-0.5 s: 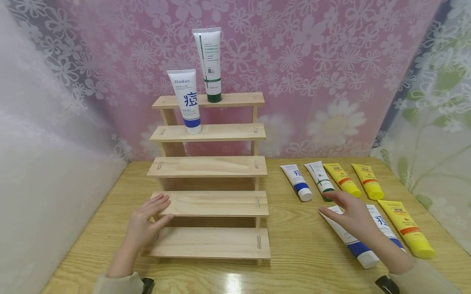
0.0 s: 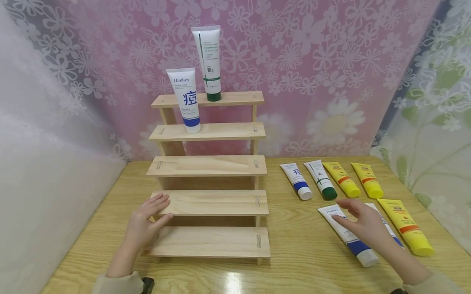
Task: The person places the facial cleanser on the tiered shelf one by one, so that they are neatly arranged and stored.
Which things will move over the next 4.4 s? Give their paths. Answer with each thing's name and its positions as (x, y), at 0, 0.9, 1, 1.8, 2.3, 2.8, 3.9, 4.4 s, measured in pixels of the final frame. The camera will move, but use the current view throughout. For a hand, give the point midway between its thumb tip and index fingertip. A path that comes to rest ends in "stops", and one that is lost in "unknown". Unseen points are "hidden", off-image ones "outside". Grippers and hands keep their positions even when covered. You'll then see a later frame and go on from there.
white and blue Hankey cleanser tube: (347, 235) (347, 235) (347, 235) (347, 235) (346, 233) (346, 234) (342, 220) (336, 201)
right hand: (338, 208) (345, 223) (345, 223) (350, 225) (350, 228) (349, 229) (346, 214) (340, 196)

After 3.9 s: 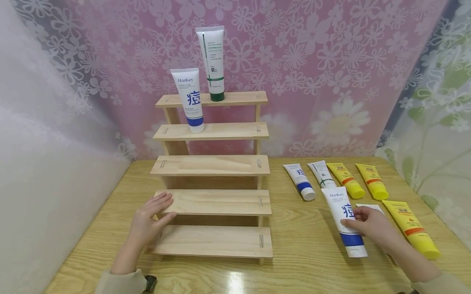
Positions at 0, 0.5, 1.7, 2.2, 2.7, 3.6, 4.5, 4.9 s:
white and blue Hankey cleanser tube: (345, 221) (339, 202) (302, 161) (286, 145) (275, 133) (253, 110) (238, 100) (238, 98)
right hand: (349, 215) (344, 197) (307, 159) (292, 144) (280, 132) (259, 112) (245, 99) (244, 98)

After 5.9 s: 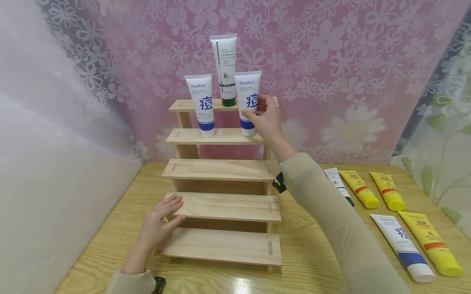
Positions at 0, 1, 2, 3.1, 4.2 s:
right hand: (254, 103) (268, 123) (296, 162) (330, 188) (365, 211)

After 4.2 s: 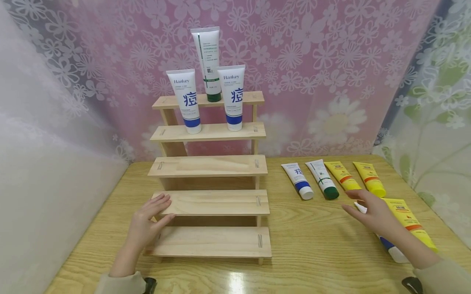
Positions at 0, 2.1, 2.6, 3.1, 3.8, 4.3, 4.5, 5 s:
white and blue Hankey cleanser tube: (384, 239) hidden hidden (379, 232) (378, 232) (366, 220) (361, 215) (342, 202)
yellow cleanser tube with orange stripe: (409, 223) (409, 223) (402, 216) (397, 211) (396, 211) (406, 218) (410, 222) (409, 226)

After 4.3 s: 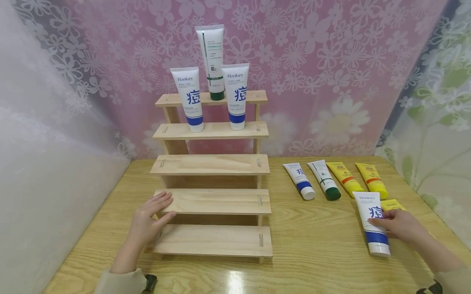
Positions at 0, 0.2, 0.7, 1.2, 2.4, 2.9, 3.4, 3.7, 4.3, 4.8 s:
white and blue Hankey cleanser tube: (370, 221) (365, 216) (349, 203) (331, 193) (277, 161) (250, 152) (224, 145) (210, 141) (194, 138) (190, 138)

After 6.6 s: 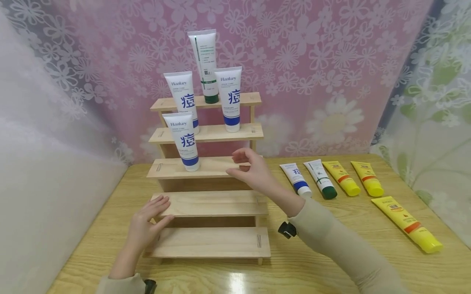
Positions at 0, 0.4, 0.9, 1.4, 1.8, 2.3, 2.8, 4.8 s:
right hand: (235, 162) (257, 166) (288, 171) (312, 179) (332, 186) (363, 196) (386, 204) unknown

